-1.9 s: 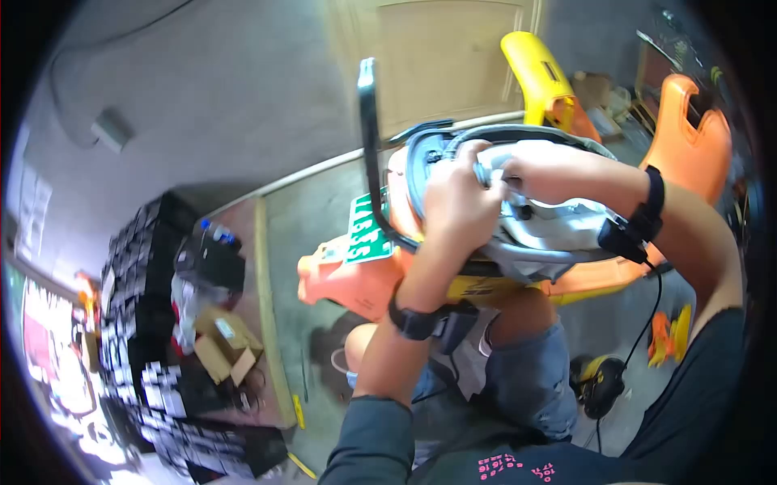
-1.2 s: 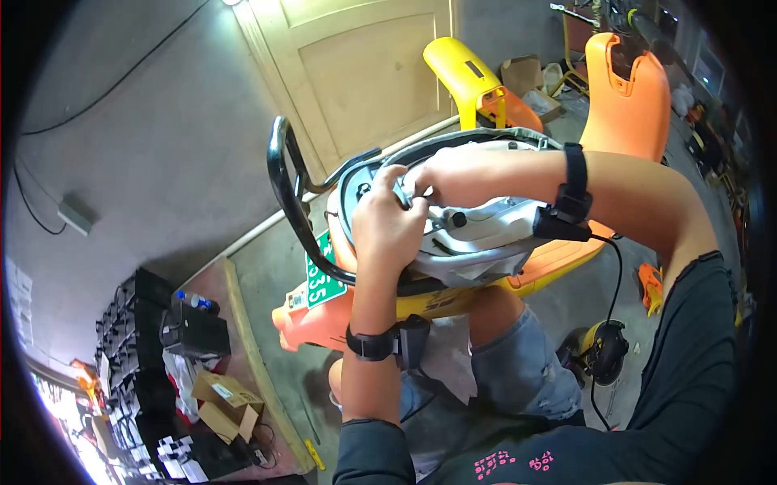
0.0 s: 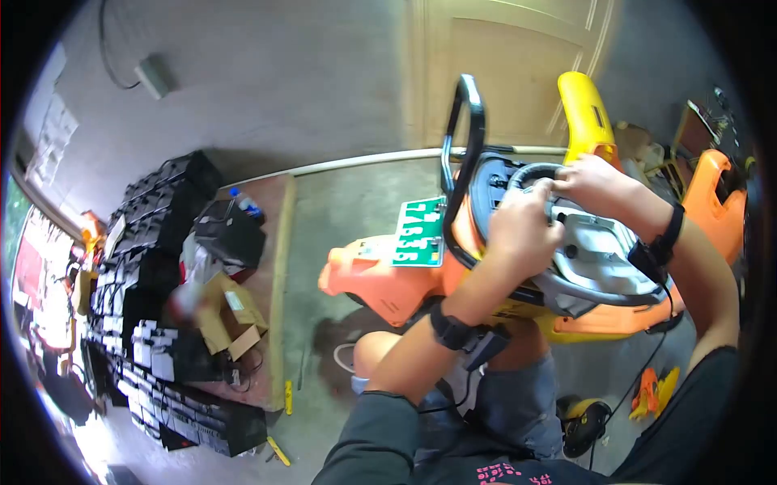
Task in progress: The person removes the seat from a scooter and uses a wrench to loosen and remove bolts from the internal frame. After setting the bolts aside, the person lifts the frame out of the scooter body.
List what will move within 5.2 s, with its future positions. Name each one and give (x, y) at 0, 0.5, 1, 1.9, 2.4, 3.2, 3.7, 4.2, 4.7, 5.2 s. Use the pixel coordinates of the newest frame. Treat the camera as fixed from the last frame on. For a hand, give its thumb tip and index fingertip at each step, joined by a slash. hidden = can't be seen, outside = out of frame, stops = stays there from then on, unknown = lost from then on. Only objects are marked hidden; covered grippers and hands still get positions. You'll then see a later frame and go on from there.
dark L-shaped socket wrench: (554, 194) (543, 192) (552, 201) (566, 217) (559, 213) hidden hidden (564, 229) (551, 190) hidden
right hand: (569, 193)/(549, 188) (565, 186)/(564, 182) (585, 224)/(578, 218) (578, 207)/(562, 204) (560, 201)/(555, 200) (585, 225)/(583, 227) (574, 224)/(566, 219) (572, 216)/(564, 209) (579, 203)/(576, 199) (579, 223)/(579, 219)

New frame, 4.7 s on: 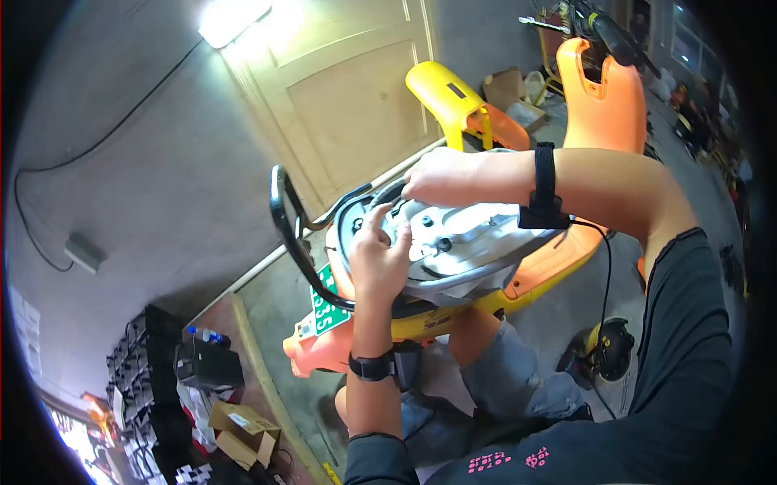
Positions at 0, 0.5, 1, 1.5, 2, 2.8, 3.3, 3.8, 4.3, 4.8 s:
dark L-shaped socket wrench: (398, 206) hidden hidden hidden hidden hidden (427, 225) (391, 192) (394, 217) (413, 226)
right hand: (429, 199)/(426, 197) (433, 219)/(434, 214) (443, 220)/(440, 218) (397, 202)/(394, 201) (447, 219)/(446, 219) (434, 231)/(427, 225) (428, 204)/(423, 201) (423, 187)/(403, 186) (410, 232)/(396, 214) (408, 231)/(396, 216)

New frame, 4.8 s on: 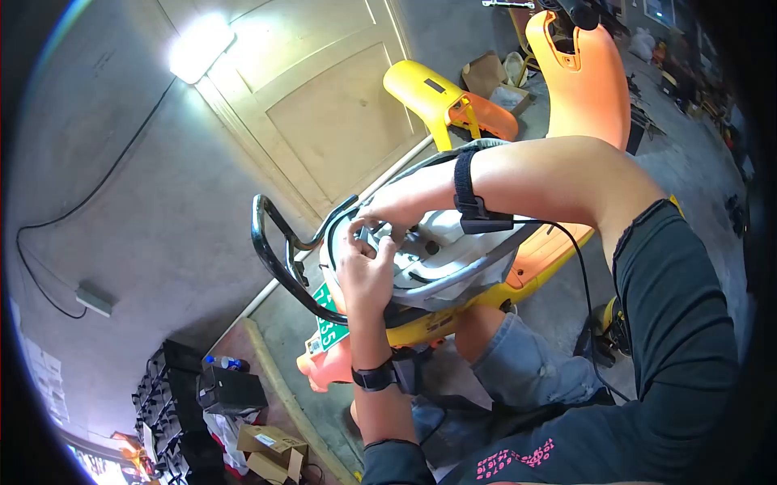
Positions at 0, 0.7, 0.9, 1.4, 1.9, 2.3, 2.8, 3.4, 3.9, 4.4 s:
dark L-shaped socket wrench: (401, 233) (373, 219) hidden hidden hidden (396, 239) (398, 251) (401, 246) (404, 242) hidden
right hand: (396, 239)/(382, 226) (391, 212)/(385, 207) (400, 217)/(405, 207) (395, 235)/(395, 229) (396, 234)/(396, 227) (406, 228)/(402, 224) (401, 232)/(397, 228) (398, 233)/(395, 226) (396, 231)/(393, 227) (399, 238)/(394, 232)

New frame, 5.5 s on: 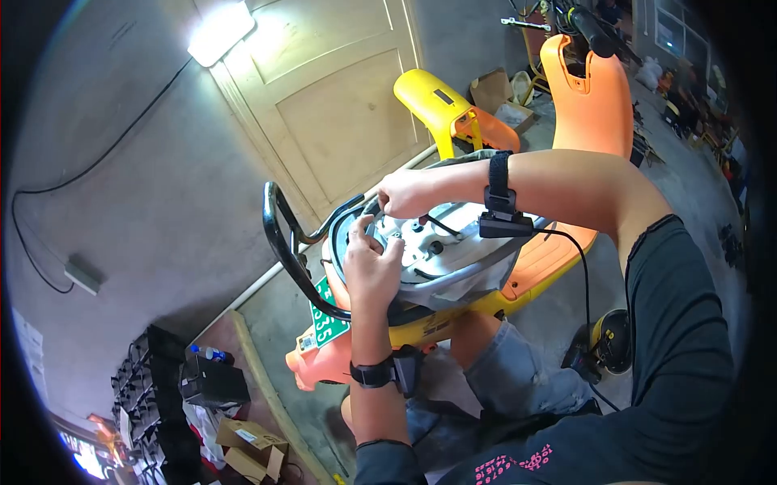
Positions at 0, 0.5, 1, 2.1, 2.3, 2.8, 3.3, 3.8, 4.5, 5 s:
scooter seat with grey cover and white base: (449, 233) (450, 232) (449, 229) (455, 229) (449, 234) (450, 227) (448, 228) (450, 228) (435, 231) (471, 228)
dark L-shaped socket wrench: (437, 224) hidden hidden hidden hidden hidden hidden hidden (456, 247) hidden
left hand: (392, 243)/(368, 219) (393, 238)/(365, 220) (395, 239)/(369, 223) (396, 238)/(368, 221) (396, 236)/(367, 220) (398, 238)/(369, 221) (395, 240)/(365, 223) (398, 239)/(367, 222) (367, 229)/(357, 228) (481, 373)/(501, 372)
right hand: (395, 210)/(396, 215) (404, 236)/(404, 232) (400, 232)/(396, 229) (411, 231)/(400, 228) (409, 235)/(386, 228) (406, 232)/(384, 220) (411, 225)/(396, 220) (398, 238)/(379, 232) (447, 253)/(430, 247) (521, 389)/(509, 382)

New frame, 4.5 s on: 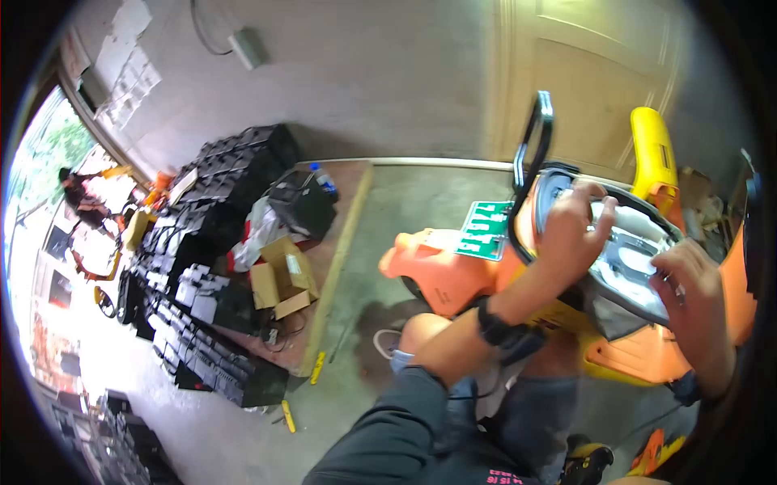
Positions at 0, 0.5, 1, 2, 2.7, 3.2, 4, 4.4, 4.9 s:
scooter seat with grey cover and white base: (629, 255) (662, 279) (662, 281) (624, 255) (628, 260) (623, 252) stops
dark L-shaped socket wrench: (671, 283) hidden hidden hidden hidden hidden (658, 420) (675, 318) (683, 304)
left hand: (608, 204)/(597, 196) (561, 392)/(571, 405) (639, 308)/(639, 337) (654, 311)/(664, 332) (548, 262)/(565, 229) (622, 336)/(615, 306) (635, 405)/(633, 394) (642, 357)/(625, 362) (634, 240)/(626, 247)
right hand: (658, 281)/(662, 265) (576, 431)/(581, 418) (683, 334)/(691, 316) (675, 296)/(675, 286) (650, 326)/(656, 313) (670, 298)/(671, 286) (701, 365)/(679, 367) (668, 342)/(649, 338) (678, 319)/(661, 311)

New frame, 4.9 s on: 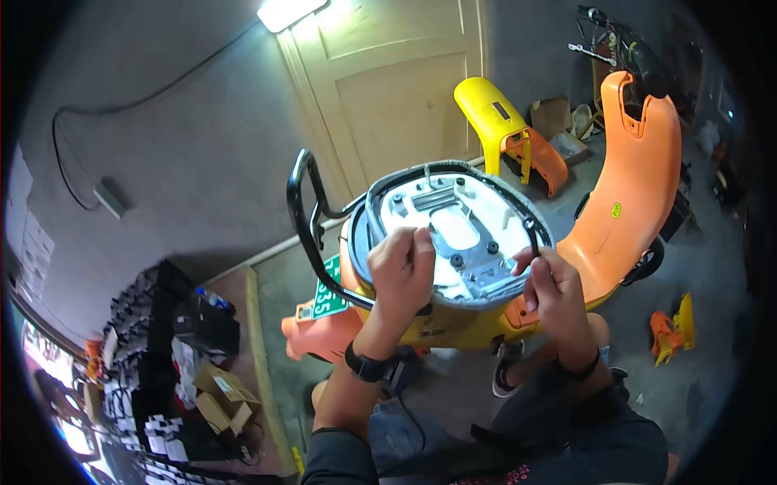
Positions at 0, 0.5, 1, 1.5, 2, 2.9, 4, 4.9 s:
dark L-shaped socket wrench: (533, 242) (536, 245) (455, 212) (441, 226) (450, 227) (450, 220) (435, 195) (420, 203)
left hand: (425, 230)/(423, 239) (400, 230)/(400, 239) (396, 235)/(387, 237) (394, 235)/(388, 236) (519, 309)/(497, 299) (502, 297)/(483, 289) (501, 297)/(487, 294) (493, 295)/(488, 293)
right hand: (533, 260)/(513, 264) (536, 264)/(520, 267) (459, 224)/(469, 228) (447, 231)/(460, 240) (460, 243)/(451, 226) (480, 221)/(462, 215) (431, 174)/(426, 160) (397, 193)/(384, 175)

